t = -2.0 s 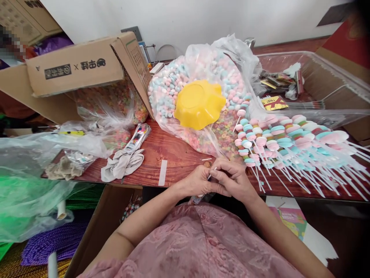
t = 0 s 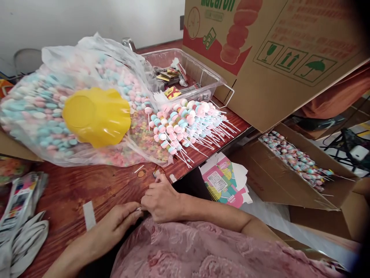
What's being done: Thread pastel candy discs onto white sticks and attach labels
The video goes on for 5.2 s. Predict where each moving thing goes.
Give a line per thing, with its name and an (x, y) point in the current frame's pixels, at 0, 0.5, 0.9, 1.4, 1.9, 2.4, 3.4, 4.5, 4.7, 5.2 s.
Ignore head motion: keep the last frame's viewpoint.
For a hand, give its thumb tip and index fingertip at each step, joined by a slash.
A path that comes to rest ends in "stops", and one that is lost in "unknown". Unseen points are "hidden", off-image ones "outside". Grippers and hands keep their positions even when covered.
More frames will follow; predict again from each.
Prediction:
pastel candy skewer: (123, 223) (114, 240) (106, 231) (97, 222) (88, 223) (96, 221) (103, 223) (135, 206) (141, 203) (134, 211)
single clear printed candy wrapper: (122, 226) (113, 242) (105, 234) (96, 225) (88, 227) (96, 225) (103, 227) (135, 210) (141, 206) (134, 215)
gold twist tie: hidden hidden hidden hidden hidden hidden (149, 177) (151, 174) (148, 177) (139, 186)
left hand: (143, 216)/(142, 222) (133, 211)/(129, 230) (133, 213)/(139, 207) (98, 211)/(98, 207) (84, 214)/(94, 207) (93, 209)/(103, 203) (103, 211)/(109, 204) (137, 199)/(138, 194) (142, 197)/(144, 190) (136, 200)/(138, 195)
right hand: (144, 206)/(150, 205) (139, 207)/(134, 213) (137, 203)/(144, 205) (154, 180)/(154, 176) (154, 171)/(151, 175) (157, 173)/(157, 176) (156, 176)/(154, 175) (164, 182)/(161, 186) (154, 193)/(152, 197) (149, 201)/(147, 208)

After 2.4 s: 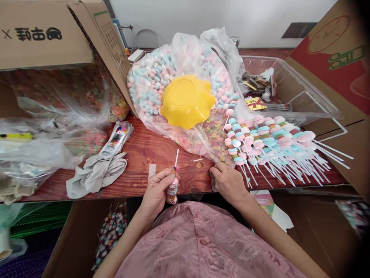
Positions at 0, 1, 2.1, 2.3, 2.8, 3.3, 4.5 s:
pastel candy skewer: (173, 185) (178, 190) (208, 194) (217, 195) (210, 198) (221, 185) (217, 184)
single clear printed candy wrapper: (172, 188) (177, 194) (207, 197) (217, 198) (209, 202) (219, 190) (216, 185)
gold twist tie: hidden (210, 172) (225, 174) (223, 175) (217, 178) (211, 183) (211, 177)
left hand: (177, 175)/(177, 173) (183, 181)/(181, 177) (214, 189)/(208, 184) (222, 191)/(217, 184) (217, 191)/(210, 185) (222, 183)/(222, 189) (216, 185)/(215, 192)
right hand: (216, 172)/(213, 174) (218, 175)/(215, 173) (235, 188)/(230, 190) (223, 192)/(220, 195) (219, 197)/(213, 201) (224, 193)/(210, 185) (218, 192)/(216, 193)

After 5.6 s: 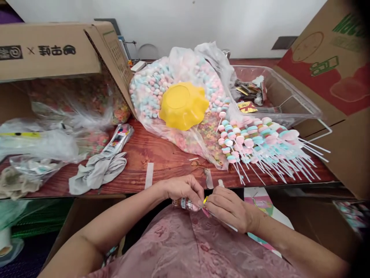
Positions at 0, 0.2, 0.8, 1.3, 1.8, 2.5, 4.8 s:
pastel candy skewer: (195, 207) (199, 205) (199, 212) (210, 191) (208, 169) (201, 165) hidden
single clear printed candy wrapper: (189, 205) (193, 203) (193, 209) (208, 189) (209, 163) (200, 166) hidden
gold twist tie: (205, 201) (210, 199) hidden hidden (207, 183) hidden hidden
left hand: (205, 208)/(203, 207) (208, 211)/(205, 209) (210, 225)/(213, 217) (204, 199)/(215, 209) (203, 174)/(209, 169) (192, 155)/(193, 144) (117, 146)/(116, 146)
right hand: (217, 213)/(204, 210) (219, 213)/(206, 207) (214, 213)/(210, 214) (216, 185)/(211, 188) (218, 181)/(211, 185) (209, 162)/(208, 170) unknown

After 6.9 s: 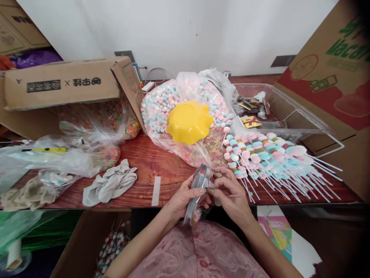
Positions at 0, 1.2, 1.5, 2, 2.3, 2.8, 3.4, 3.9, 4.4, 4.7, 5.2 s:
thick stack of printed wrappers: (198, 193) (197, 192) (197, 191) (189, 188) (190, 192) (192, 192) (188, 194) (192, 195) (189, 195) (189, 194) (178, 198)
thin stack of printed wrappers: hidden hidden (213, 188) (201, 190) (208, 192) (205, 186) (204, 188) (204, 186) (201, 191) (208, 181) (232, 179)
right hand: (212, 187)/(215, 193) (212, 192)/(214, 170) (215, 186)/(221, 169) (210, 188)/(206, 191) (211, 189)/(208, 191) (214, 189)/(204, 179) (213, 190)/(204, 182) (209, 190)/(208, 177) (205, 191)/(204, 187) (205, 185)/(205, 185) (237, 175)/(239, 170)

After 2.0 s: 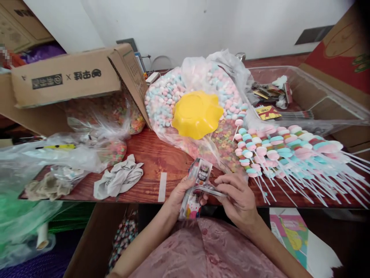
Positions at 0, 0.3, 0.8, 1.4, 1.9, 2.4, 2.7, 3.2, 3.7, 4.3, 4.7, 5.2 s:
thick stack of printed wrappers: (195, 189) (198, 192) (202, 191) (197, 195) (197, 195) (197, 194) (197, 193) (189, 197) (187, 206) (142, 143) stops
thin stack of printed wrappers: (209, 191) (217, 192) (213, 186) (213, 188) (213, 186) (209, 190) (216, 180) (245, 180) (194, 198) (235, 183) (200, 183) (201, 178)
left hand: (196, 180)/(206, 179) (210, 201)/(203, 168) (214, 202)/(203, 168) (204, 193)/(203, 173) (204, 193)/(206, 179) (202, 185)/(205, 181) (203, 185)/(209, 184) (187, 202)/(202, 201) (190, 198)/(194, 177) (166, 156)/(173, 138) (206, 183)/(206, 182) (199, 176)/(197, 177)
right hand: (219, 189)/(215, 192) (221, 190)/(217, 191) (223, 189)/(212, 179) (222, 190)/(213, 182) (218, 190)/(218, 177) (213, 191)/(212, 187) (213, 184)/(213, 184) (252, 176)/(254, 170) (202, 189)/(196, 176) (242, 182)/(247, 177) (214, 176)/(216, 164) (209, 184)/(209, 175)

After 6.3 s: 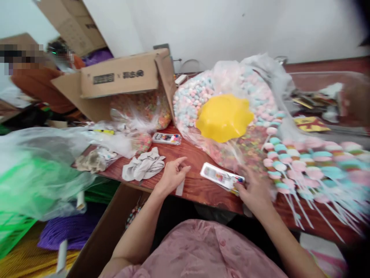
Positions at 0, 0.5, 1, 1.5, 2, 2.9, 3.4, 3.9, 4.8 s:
thin stack of printed wrappers: (222, 178) (221, 176) (217, 176) (212, 176) (214, 175) stops
light grey fabric gloves: (143, 165) (148, 157) (142, 164) stops
left hand: (189, 167)/(188, 159) (146, 162)/(143, 162) (225, 186)/(231, 179) (215, 180)/(220, 180) (216, 182)/(219, 183) (218, 180)/(221, 181) (220, 179)/(223, 181) (220, 178)/(221, 183) (218, 176)/(221, 180)
right hand: (238, 181)/(238, 167) (239, 182)/(237, 164) (235, 182)/(230, 160) (232, 176)/(226, 158) (298, 246)/(287, 233) (315, 277)/(306, 272) outside (282, 140)/(275, 143) (322, 191)/(320, 189)

